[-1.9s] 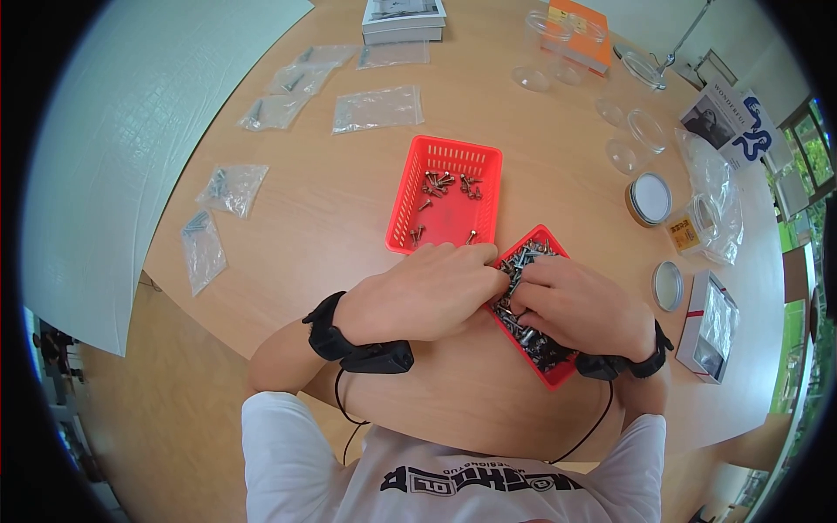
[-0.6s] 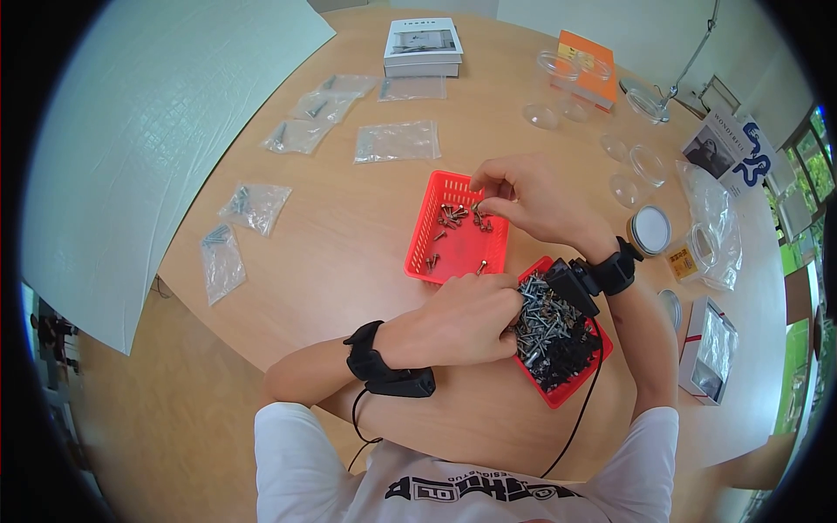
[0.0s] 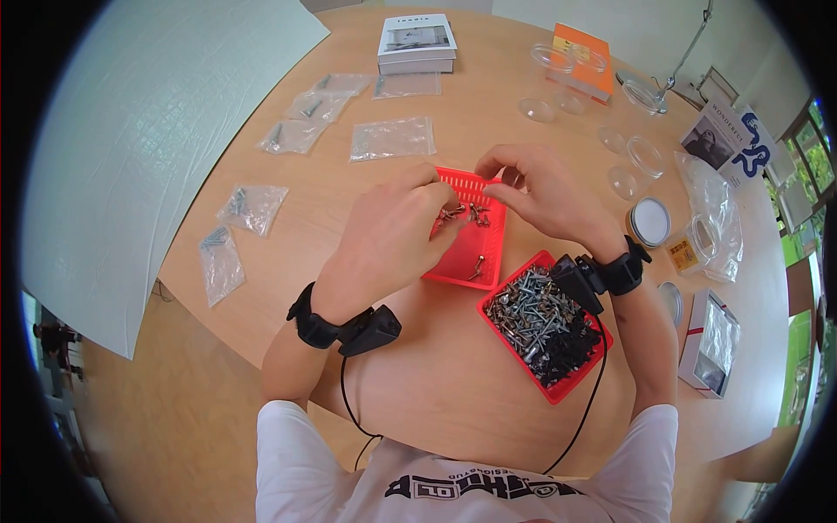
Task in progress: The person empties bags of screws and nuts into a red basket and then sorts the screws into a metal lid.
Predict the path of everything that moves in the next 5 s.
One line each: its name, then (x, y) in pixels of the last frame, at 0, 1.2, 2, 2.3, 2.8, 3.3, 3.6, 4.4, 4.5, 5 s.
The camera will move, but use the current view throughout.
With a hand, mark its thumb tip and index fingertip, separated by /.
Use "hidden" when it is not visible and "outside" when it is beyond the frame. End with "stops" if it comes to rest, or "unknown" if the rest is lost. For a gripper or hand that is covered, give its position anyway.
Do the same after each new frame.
short hex-head screw: hidden hidden hidden hidden hidden (545, 292) (526, 239) (451, 247) stops
left hand: (451, 224)/(445, 211) (510, 336)/(511, 325) (520, 359)/(524, 341) (511, 356)/(521, 346) (507, 356)/(523, 338) (505, 349)/(516, 337) (504, 349)/(517, 336) (501, 345)/(515, 330) (500, 343)/(512, 325) (506, 319)/(513, 301)
right hand: (491, 187)/(487, 176) (544, 325)/(545, 315) (565, 228)/(562, 216) (575, 272)/(570, 261) (560, 294)/(558, 286) (562, 286)/(558, 282) (545, 245)/(540, 238) (538, 227)/(531, 213) (558, 254)/(551, 240) (562, 287)/(553, 283)

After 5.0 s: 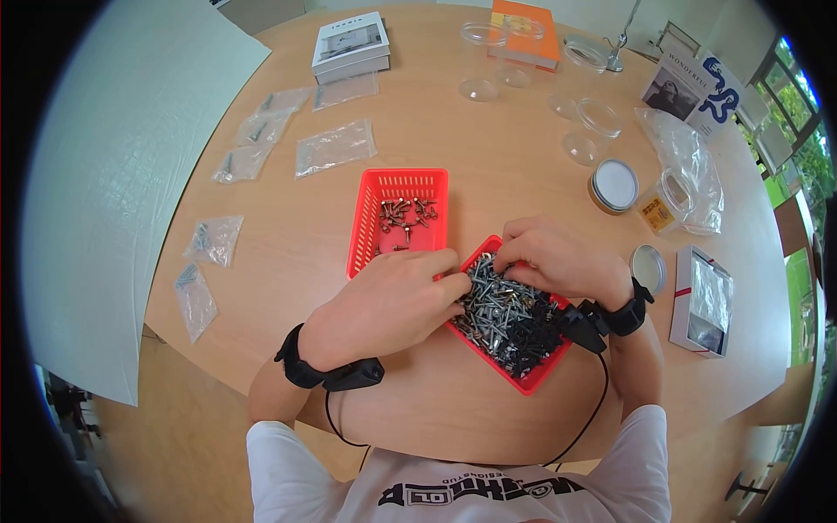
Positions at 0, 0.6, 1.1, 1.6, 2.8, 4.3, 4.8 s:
left hand: (454, 316)/(458, 296) (476, 342)/(467, 327) (465, 333)/(462, 325) (413, 254)/(405, 243) (493, 292)/(496, 283) (480, 314)/(488, 297) (498, 300)/(506, 291)
right hand: (515, 272)/(505, 269) (506, 274)/(500, 264) (437, 199)/(433, 179) (526, 193)/(522, 173) (538, 274)/(539, 260) (543, 300)/(534, 285) (536, 300)/(538, 295)

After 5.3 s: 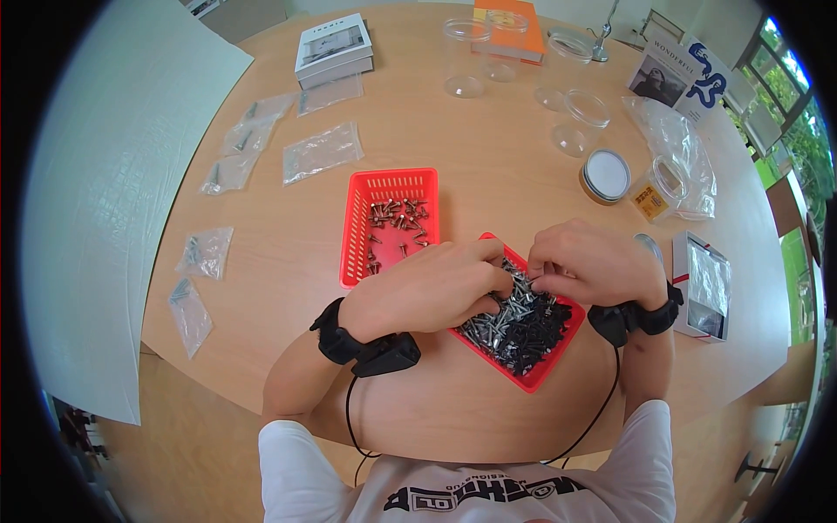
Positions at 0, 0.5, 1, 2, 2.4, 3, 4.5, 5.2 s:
short hex-head screw: (530, 280) (507, 248) (405, 216) hidden hidden hidden hidden hidden
left hand: (491, 309)/(496, 294) (395, 224)/(392, 212) (360, 217)/(355, 194) (473, 287)/(483, 264) (458, 313)/(464, 302) (469, 347)/(466, 343) (440, 334)/(447, 317) (396, 286)/(394, 261)
right hand: (537, 287)/(542, 274) (515, 254)/(518, 246) (417, 219)/(418, 207) (562, 310)/(555, 296) (556, 309)/(553, 295) (553, 300)/(544, 286) (527, 277)/(516, 266) (454, 279)/(445, 271)

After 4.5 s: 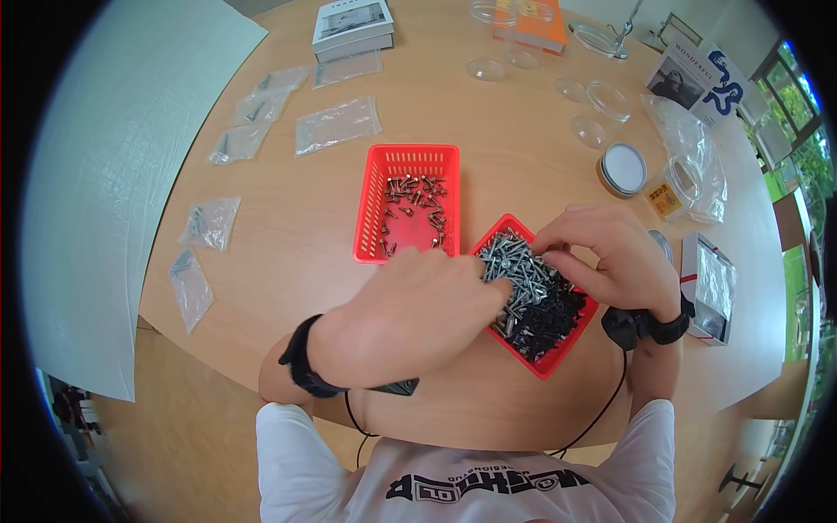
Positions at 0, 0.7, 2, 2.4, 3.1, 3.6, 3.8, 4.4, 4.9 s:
left hand: (461, 313)/(468, 297) (419, 260)/(417, 235) (472, 291)/(462, 294) (477, 289)/(464, 288) (467, 285)/(451, 281) (456, 271)/(443, 266) (406, 202)/(396, 192) (421, 239)/(402, 227) (422, 241)/(403, 230)
right hand: (553, 260)/(542, 247) (476, 258)/(466, 249) (462, 173)/(457, 164) (520, 210)/(515, 199) (512, 295)/(499, 284) (522, 275)/(510, 257) (501, 295)/(490, 273) (484, 309)/(485, 304) (481, 311)/(479, 299)

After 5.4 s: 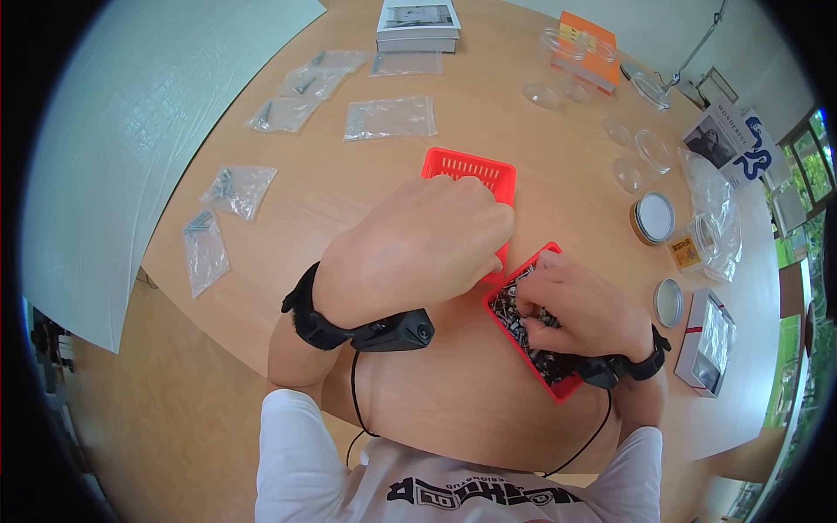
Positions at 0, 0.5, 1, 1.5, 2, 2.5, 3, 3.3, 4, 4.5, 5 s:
short hex-head screw: hidden (536, 258) (473, 205) hidden hidden hidden hidden hidden hidden hidden hidden
left hand: (482, 254)/(471, 237) (460, 240)/(452, 219) (452, 234)/(449, 196) (481, 284)/(483, 278) (473, 295)/(482, 295) (477, 317)/(496, 308) (480, 323)/(501, 309) (492, 311)/(508, 308) (470, 235)/(468, 226) (476, 309)/(491, 297) (471, 294)/(490, 288)
right hand: (530, 328)/(535, 316) (547, 263)/(553, 252) (483, 212)/(487, 197) (533, 311)/(523, 294) (532, 314)/(526, 309) (544, 323)/(540, 314) (542, 323)/(548, 313) (550, 315)/(556, 306) (527, 327)/(525, 320) stops

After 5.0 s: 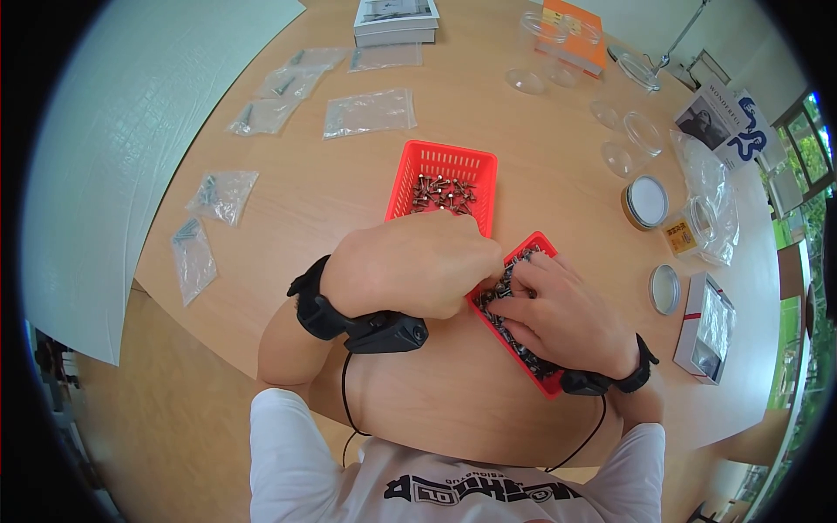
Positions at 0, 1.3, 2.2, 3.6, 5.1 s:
left hand: (451, 290)/(471, 283) (501, 275)/(514, 252) (485, 282)/(508, 258) (483, 284)/(505, 260) (478, 276)/(494, 249)
right hand: (513, 322)/(509, 320) (566, 254)/(557, 241) (557, 259)/(542, 247) (563, 261)/(547, 255) (559, 232)/(562, 224)

